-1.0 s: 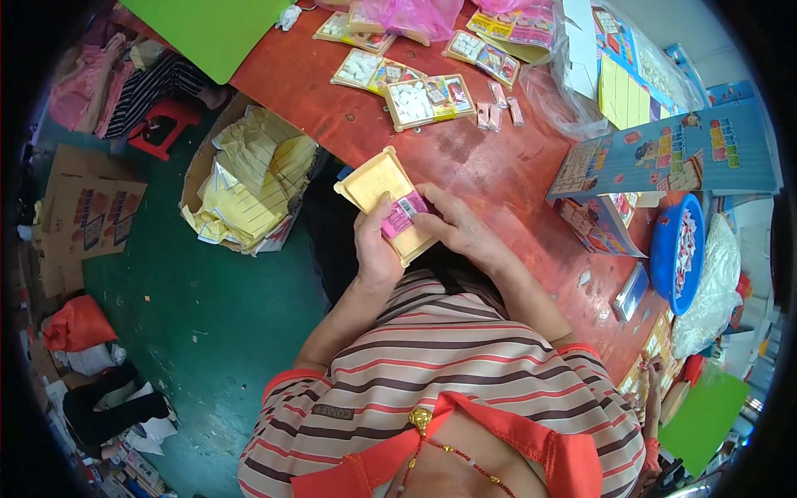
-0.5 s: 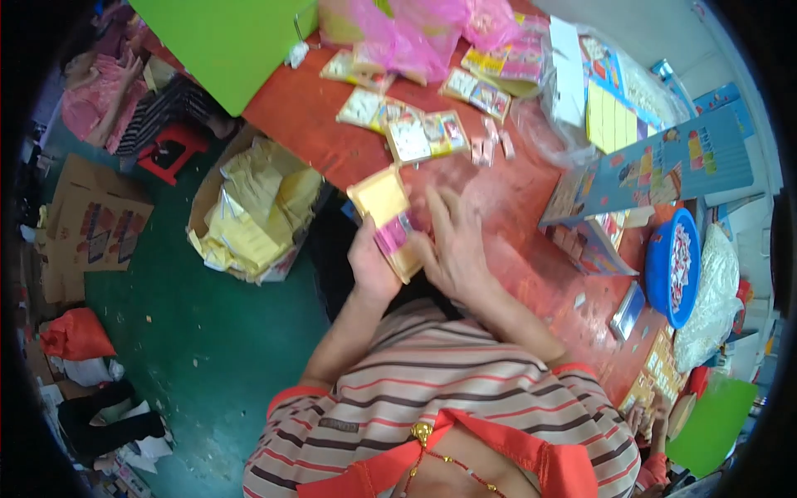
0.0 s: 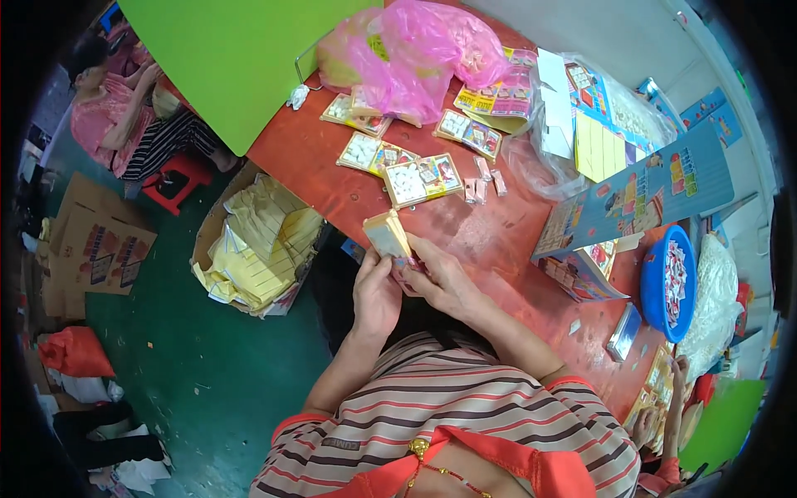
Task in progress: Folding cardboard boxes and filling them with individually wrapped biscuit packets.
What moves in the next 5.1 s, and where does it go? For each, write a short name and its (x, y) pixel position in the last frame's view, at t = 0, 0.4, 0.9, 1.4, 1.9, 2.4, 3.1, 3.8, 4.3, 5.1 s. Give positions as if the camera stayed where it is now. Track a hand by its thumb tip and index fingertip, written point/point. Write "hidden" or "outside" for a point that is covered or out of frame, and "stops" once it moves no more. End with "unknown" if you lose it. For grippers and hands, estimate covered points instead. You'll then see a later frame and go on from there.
snack tray pack with pink label: (392, 245) (390, 246) (391, 247) (392, 255) (417, 227) stops
snack tray pack with yellow label: (422, 179) (420, 183) (425, 224) (448, 236) (462, 257) (455, 263) (463, 268) (455, 281) (458, 289) (449, 263)
left hand: (384, 258)/(386, 230) (368, 245)/(375, 225) (369, 249)/(375, 224) (365, 251)/(370, 227) (397, 210)/(390, 185) (430, 272)/(441, 235) (430, 263)/(437, 242) (436, 263)/(447, 247) (452, 268)/(459, 251) (434, 248)/(436, 231)
right hand: (406, 275)/(400, 235) (432, 200)/(432, 155) (451, 241)/(445, 225) (470, 258)/(470, 249) (485, 275)/(487, 270) (488, 276)/(489, 257) (469, 266)/(466, 240) (469, 266)/(449, 251) (463, 277)/(447, 269) (452, 285)/(460, 272)

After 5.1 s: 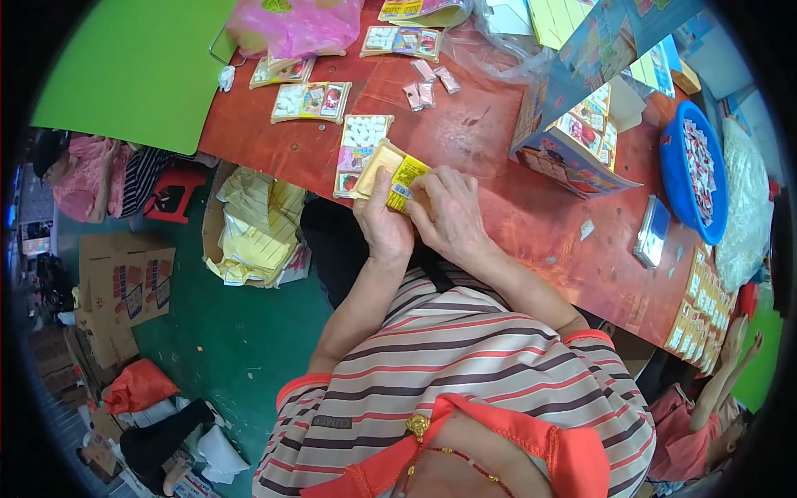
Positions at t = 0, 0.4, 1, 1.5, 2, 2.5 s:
snack tray pack with yellow label: (401, 182) (397, 186) (396, 184) (398, 187) (399, 207) (395, 213)
left hand: (377, 171)/(380, 151) (371, 173)/(373, 157) (374, 172)/(377, 156) (380, 178)/(380, 161) (384, 198)/(385, 174) (395, 220)/(388, 189)
right hand: (413, 205)/(418, 188) (410, 210)/(416, 201) (407, 214)/(410, 204) (411, 210)/(412, 203) (412, 215)/(414, 204) (410, 221)/(414, 212)

